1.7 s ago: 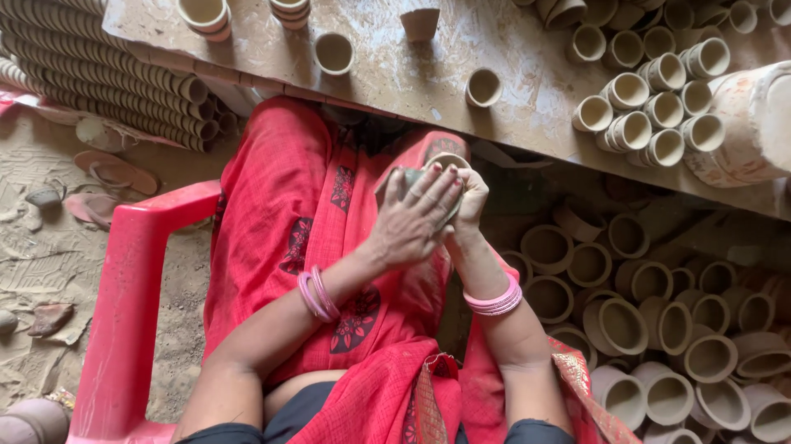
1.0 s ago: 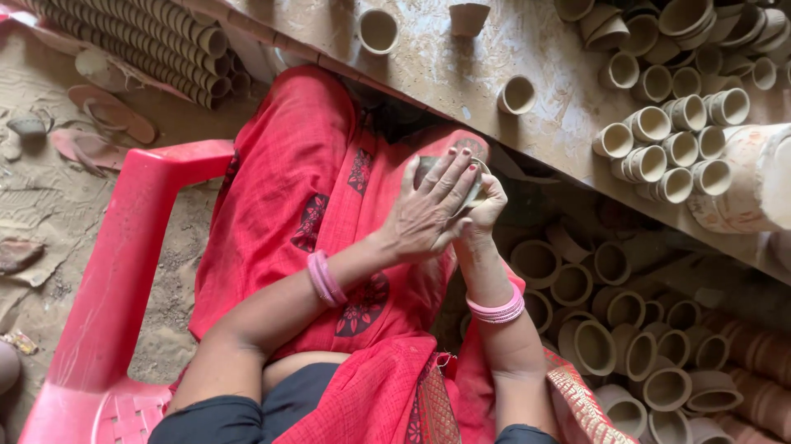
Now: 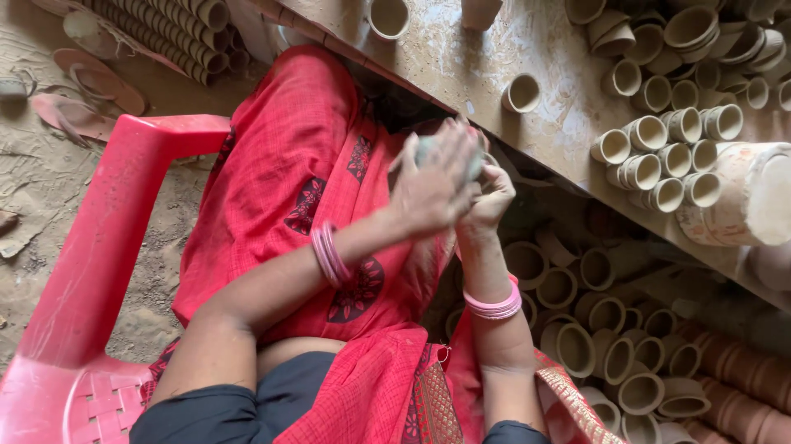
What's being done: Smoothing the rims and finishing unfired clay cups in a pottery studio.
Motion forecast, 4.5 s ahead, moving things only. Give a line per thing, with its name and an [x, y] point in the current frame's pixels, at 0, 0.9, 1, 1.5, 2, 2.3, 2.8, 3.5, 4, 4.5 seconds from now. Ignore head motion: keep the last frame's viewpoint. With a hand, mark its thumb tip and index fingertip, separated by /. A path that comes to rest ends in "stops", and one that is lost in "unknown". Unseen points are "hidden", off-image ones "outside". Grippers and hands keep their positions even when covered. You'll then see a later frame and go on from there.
ribbed unfired clay cup: [482, 173] [476, 168] [482, 167] [467, 177] [467, 174] [480, 156] hidden hidden hidden hidden
flat grey smoothing pad: [433, 154] [439, 139] [440, 147] [412, 160] [409, 137] [406, 139] [418, 163] [445, 172] [434, 193] hidden
left hand: [476, 190]/[469, 134] [445, 147]/[451, 115] [443, 150]/[455, 126] [467, 179]/[455, 122] [430, 138]/[430, 106] [419, 140]/[419, 102] [461, 241]/[510, 209] [475, 203]/[489, 164] [469, 188]/[489, 156] [470, 189]/[489, 162]
right hand: [487, 165]/[477, 145] [493, 158]/[476, 143] [498, 159]/[480, 143] [492, 168]/[469, 153] [491, 166]/[469, 152] [506, 147]/[468, 135] [492, 168]/[465, 151] [467, 186]/[451, 183] [446, 179]/[443, 171] [438, 182]/[438, 173]

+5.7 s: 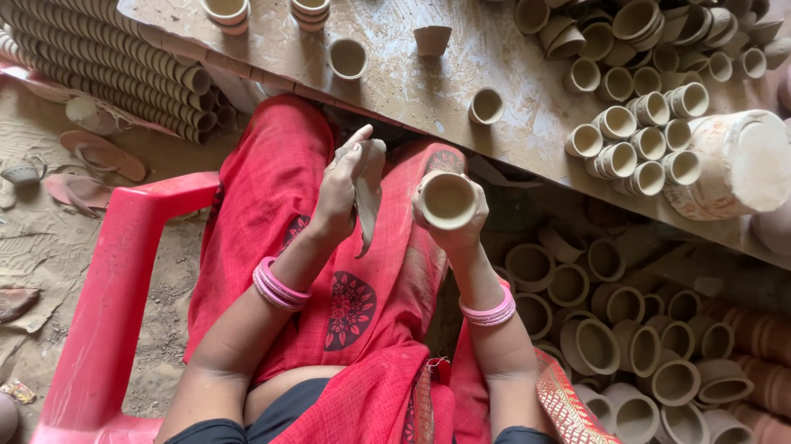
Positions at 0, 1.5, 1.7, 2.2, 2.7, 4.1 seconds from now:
ribbed unfired clay cup: [447, 201] [405, 177] [409, 177] [415, 175] [413, 180] [421, 180]
left hand: [356, 149]/[371, 129] [360, 150]/[391, 131] [364, 152]/[395, 133] [371, 154]/[393, 137] [379, 161]/[395, 141] [413, 195]/[408, 147]
right hand: [475, 175]/[426, 187] [397, 201]/[428, 154] [396, 201]/[422, 163] [429, 195]/[423, 178] [427, 196]/[419, 176] [412, 204]/[409, 183]

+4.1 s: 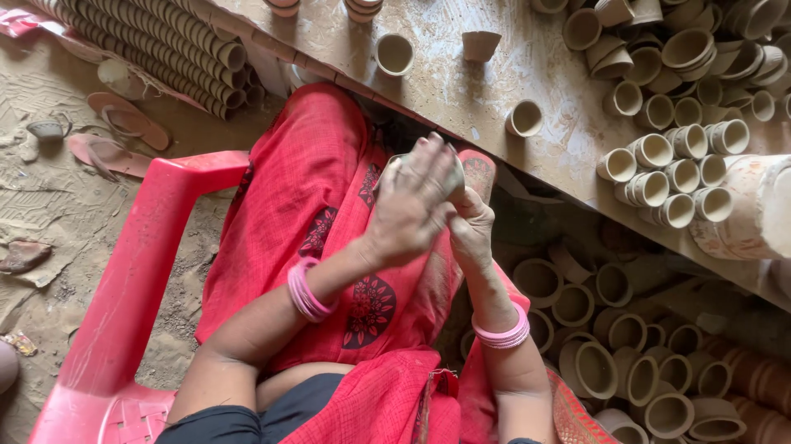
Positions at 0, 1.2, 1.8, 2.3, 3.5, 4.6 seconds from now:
ribbed unfired clay cup: [454, 183] [431, 190] [452, 180] [423, 186] [432, 186] [414, 202]
flat grey smoothing pad: [405, 173] [388, 164] [415, 169] hidden [396, 178] [407, 175]
left hand: [448, 199]/[449, 149] [380, 132]/[391, 114] [447, 197]/[445, 149] [426, 158]/[419, 112] [388, 154]/[407, 131] [400, 164]/[424, 154]
right hand: [441, 206]/[441, 185] [441, 215]/[437, 194] [442, 203]/[444, 175] [428, 208]/[426, 193] [436, 211]/[438, 194] [416, 225]/[415, 198]

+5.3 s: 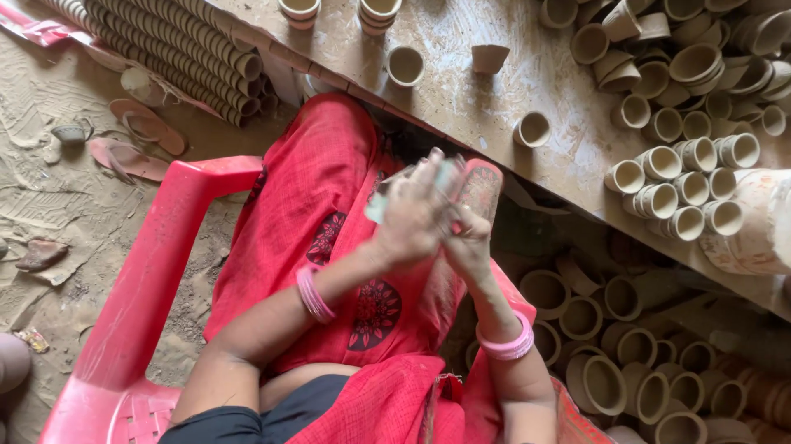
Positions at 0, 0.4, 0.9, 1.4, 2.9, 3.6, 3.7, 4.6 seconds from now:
ribbed unfired clay cup: [424, 207] [426, 208] [419, 217] [441, 197] hidden hidden hidden hidden
flat grey smoothing pad: [405, 191] [415, 186] [413, 191] [387, 174] [359, 165] stops
left hand: [451, 207]/[456, 165] [412, 176]/[431, 160] [427, 171]/[439, 144] [372, 145]/[402, 137] [343, 121]/[372, 133] [347, 122]/[379, 138] stops
right hand: [434, 222]/[433, 213] [425, 235]/[424, 213] [421, 236]/[418, 223] [472, 205]/[450, 181] [648, 221]/[665, 214] [646, 349]/[610, 350] [642, 347]/[606, 347] [575, 299]/[535, 295]

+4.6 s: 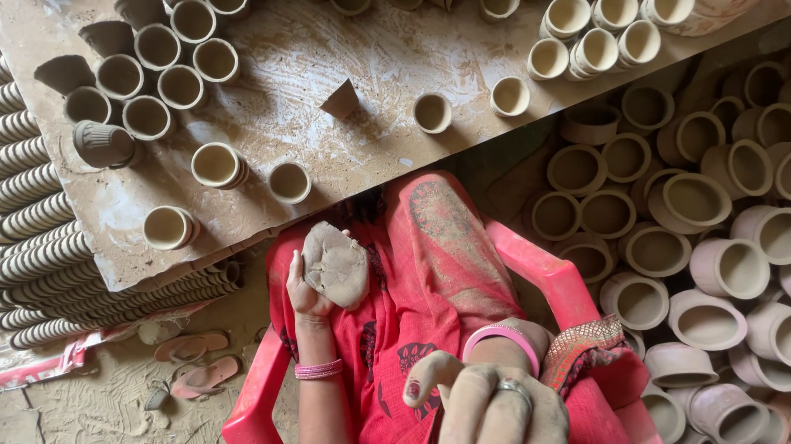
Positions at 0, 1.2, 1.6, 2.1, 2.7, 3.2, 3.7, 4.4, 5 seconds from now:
small unfired clay cup: [509, 96] [509, 96] [501, 96] [496, 114] [498, 114] [502, 118] [466, 145] [404, 216] [421, 225]
flat grey smoothing pad: [336, 264] [333, 265] [329, 266] [331, 264] [327, 263] [323, 262] [324, 260] [322, 242] [378, 249]
left hand: [295, 250]/[329, 228] [291, 249]/[324, 227] [287, 248]/[321, 226] [288, 248]/[320, 226] [284, 248]/[318, 226] [280, 248]/[314, 226] [283, 245]/[315, 223] [317, 242]/[311, 217] [398, 255]/[402, 234]
right hand: [554, 428]/[523, 423] [505, 120]/[532, 96] [496, 117]/[499, 107] [475, 126]/[503, 104] [471, 121]/[512, 90] [476, 119]/[510, 92] [429, 170]/[455, 116] [388, 202]/[377, 207] [397, 210]/[390, 212]

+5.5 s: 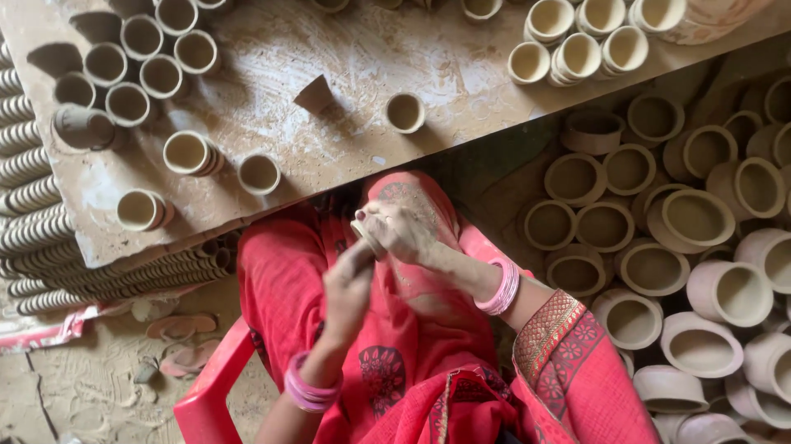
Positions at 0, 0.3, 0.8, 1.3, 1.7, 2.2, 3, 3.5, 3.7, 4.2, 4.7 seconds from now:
small unfired clay cup: [368, 236] [374, 243] [408, 215] [368, 220] [378, 201] [384, 184] [376, 234] [366, 233] [366, 239] [371, 215] [361, 220]
flat grey smoothing pad: [355, 259] [351, 272] [409, 253] [359, 238] [301, 243] [382, 237] [322, 273] [367, 261] [360, 273] [370, 255] [313, 279]
left hand: [371, 263]/[378, 241] [373, 269]/[374, 251] [423, 266]/[418, 244] [381, 239]/[385, 235] [368, 254]/[364, 235] [393, 239]/[391, 229] [381, 271]/[376, 250] [381, 264]/[381, 250] [388, 272]/[377, 250] [379, 264]/[376, 236] [285, 271]/[285, 245]
right hand: [365, 213]/[363, 224] [373, 227]/[368, 224] [402, 221]/[400, 208] [359, 220]/[358, 209] [366, 171]/[353, 194] [366, 163]/[354, 187] [378, 203]/[364, 214] [369, 201]/[356, 221] [360, 220]/[354, 223] [373, 197]/[366, 205] [370, 184]/[345, 213]

